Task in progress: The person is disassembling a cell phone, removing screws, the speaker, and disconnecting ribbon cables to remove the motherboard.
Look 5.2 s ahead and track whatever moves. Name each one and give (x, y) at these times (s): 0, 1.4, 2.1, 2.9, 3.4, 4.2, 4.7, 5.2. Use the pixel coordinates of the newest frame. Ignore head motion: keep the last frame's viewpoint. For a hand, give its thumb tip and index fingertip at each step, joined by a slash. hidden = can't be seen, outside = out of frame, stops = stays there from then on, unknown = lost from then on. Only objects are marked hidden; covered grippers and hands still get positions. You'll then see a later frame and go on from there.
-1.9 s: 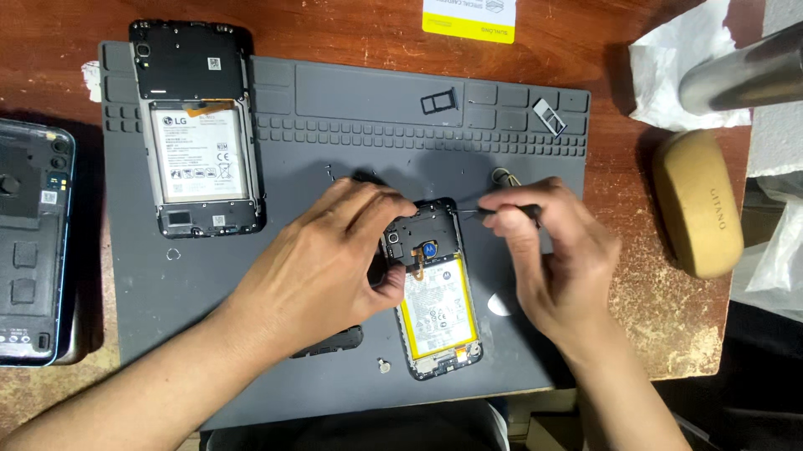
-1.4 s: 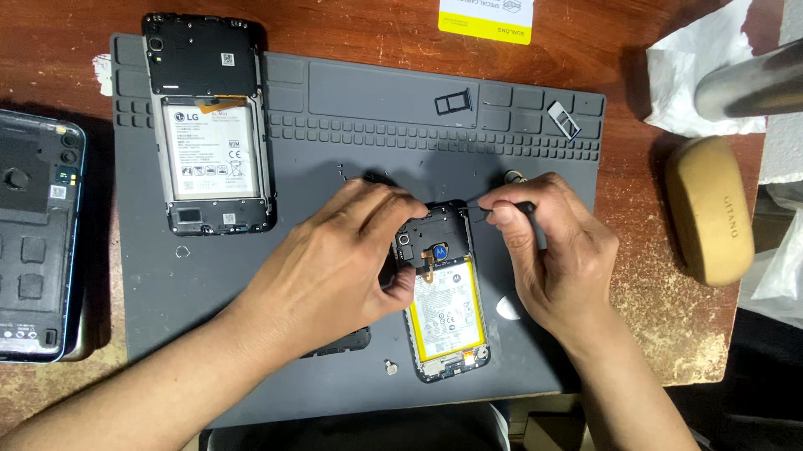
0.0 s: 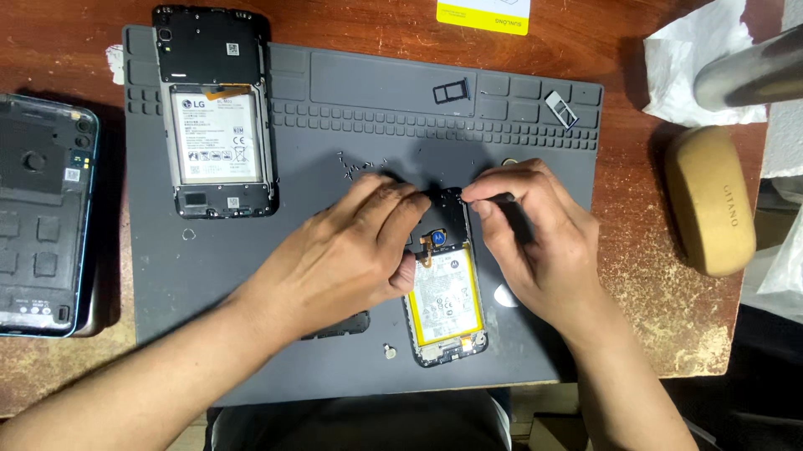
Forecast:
small black-handled screwdriver: (499, 198) (500, 268) (483, 277) (486, 277) (489, 277) (494, 280) (489, 276) (490, 273)
left hand: (401, 245)/(419, 197) (410, 250)/(424, 199) (416, 262)/(423, 198) (419, 263)/(425, 206) (422, 262)/(427, 209) (445, 285)/(451, 264) (433, 268)/(431, 258) (427, 254)/(406, 249)
right hand: (481, 203)/(473, 196) (501, 281)/(499, 257) (477, 283)/(480, 271) (481, 280)/(483, 269) (485, 273)/(482, 266) (482, 273)/(481, 269) (476, 272)/(480, 263) (477, 268)/(479, 261)

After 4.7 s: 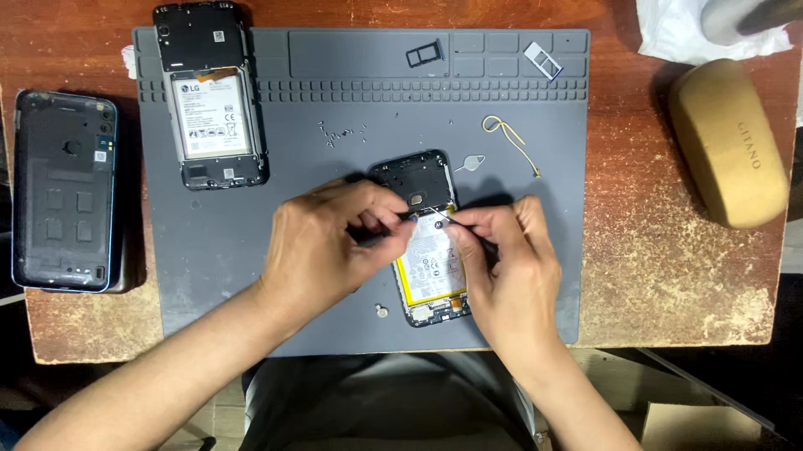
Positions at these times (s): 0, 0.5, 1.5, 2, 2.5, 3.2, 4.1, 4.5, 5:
opened Motorola phone with yellow-edged battery: (423, 238) (424, 238) (437, 240) (437, 239) (438, 240) (432, 242) (413, 251) (394, 175) (395, 141)
small black-handled screwdriver: (472, 232) (473, 229) (500, 224) (508, 217) (507, 208) (495, 221) hidden hidden (443, 94)
left hand: (410, 223)/(405, 212) (409, 213)/(385, 208) (428, 203)/(409, 174) (425, 202)/(418, 164) (425, 203)/(427, 160) (428, 217)/(427, 146) (410, 239)/(411, 184) (338, 169)/(327, 116) (323, 131)/(338, 123)
right hand: (457, 228)/(462, 220) (460, 225)/(462, 218) (491, 220)/(493, 212) (502, 216)/(504, 208) (499, 209)/(503, 203) (497, 224)/(493, 219) (428, 290)/(390, 224) (391, 221)/(418, 133) (404, 181)/(413, 94)

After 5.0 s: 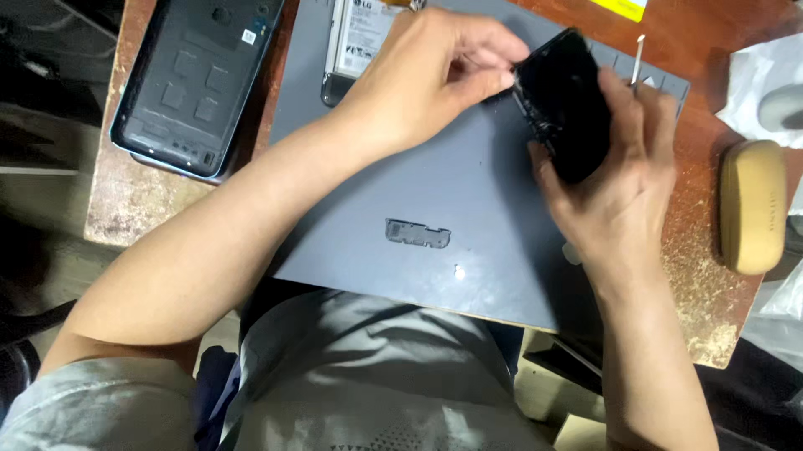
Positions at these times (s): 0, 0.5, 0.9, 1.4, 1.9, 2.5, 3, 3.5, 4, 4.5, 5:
opened Motorola phone with yellow-edged battery: (567, 106) (583, 105) (572, 132) (563, 150) (559, 156) (577, 164) (573, 193) (566, 191) (559, 191) (560, 195) (542, 179)
small black-handled screwdriver: (635, 78) (659, 71) hidden hidden hidden hidden hidden hidden hidden hidden hidden
left hand: (506, 74)/(524, 71) (525, 69)/(533, 69) (541, 81)/(544, 62) (545, 73)/(538, 58) (544, 92)/(535, 64) (551, 109)/(555, 73) (546, 133)/(577, 99) (536, 139)/(572, 91) (530, 139)/(564, 90) (535, 130)/(559, 90) (535, 131)/(554, 131)
right hand: (539, 148)/(608, 68) (549, 141)/(627, 61) (546, 155)/(586, 93) (559, 157)/(534, 131) (562, 162)/(530, 141) (615, 166)/(537, 138) (609, 189)/(519, 179) (603, 180)/(514, 179) (594, 182)/(515, 174) (591, 173)/(524, 178) (582, 157)/(519, 171)

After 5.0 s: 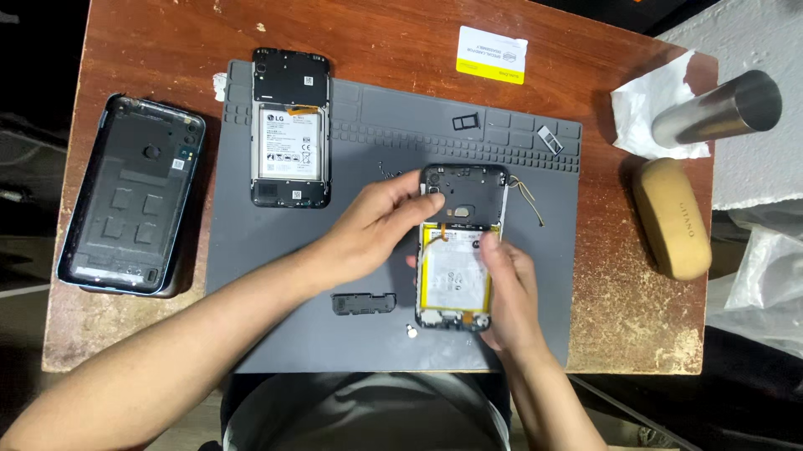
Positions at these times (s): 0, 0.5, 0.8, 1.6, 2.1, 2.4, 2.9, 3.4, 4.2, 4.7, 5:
opened Motorola phone with yellow-edged battery: (459, 246) (443, 212) (444, 213) (441, 211) (453, 210) (449, 213) (449, 213) (455, 212) (456, 217) stops
small black-handled screwdriver: hidden (509, 218) (483, 236) (456, 231) (469, 225) (473, 223) (462, 228) (471, 229) (496, 207) (500, 213) (502, 214)
left hand: (440, 209)/(462, 202) (412, 172)/(432, 173) (415, 167)/(435, 177) (413, 172)/(430, 185) (423, 173)/(443, 170) (415, 192)/(432, 192) (415, 186)/(410, 203) (426, 177)/(413, 206) (429, 185)/(424, 151) (432, 196)/(427, 163) (449, 215)/(448, 140)
right hand: (483, 224)/(443, 239) (526, 232)/(512, 213) (469, 231)/(468, 223) (449, 223)/(449, 216) (464, 219)/(459, 209) (468, 218)/(460, 210) (458, 226)/(453, 216) (467, 225)/(460, 216) (491, 206)/(484, 197) (493, 214)/(487, 204) (503, 217)/(496, 207)

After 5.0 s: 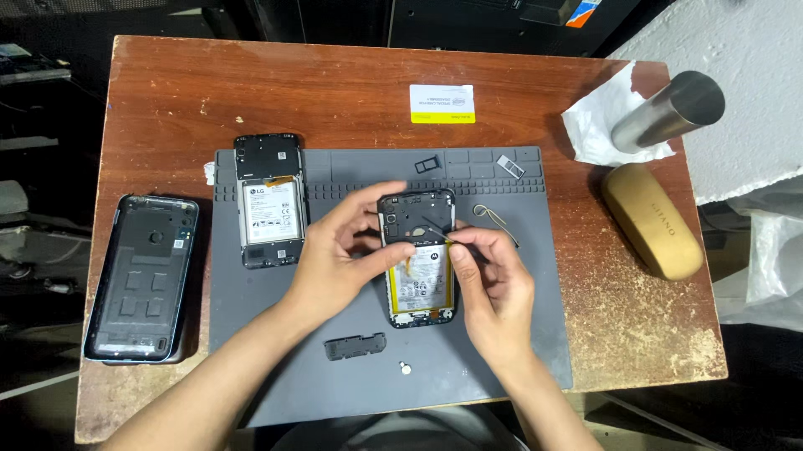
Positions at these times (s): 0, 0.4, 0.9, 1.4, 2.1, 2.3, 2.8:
opened Motorola phone with yellow-edged battery: (418, 257) (421, 259) (431, 278) (449, 244) (433, 199) (406, 234) (379, 249)
small black-handled screwdriver: (460, 244) (485, 238) (502, 263) (511, 259) (514, 243) (510, 231) (447, 199)
left hand: (412, 252)/(399, 186) (410, 253)/(401, 193) (433, 260)/(449, 266) (478, 290)/(461, 194) (464, 239)/(441, 175) (401, 194)/(432, 179) (346, 179)/(413, 188)
right hand: (461, 247)/(454, 239) (479, 237)/(476, 229) (488, 259)/(482, 247) (508, 264)/(504, 256) (509, 244)/(505, 240) (505, 233)/(500, 227) (453, 200)/(446, 189)

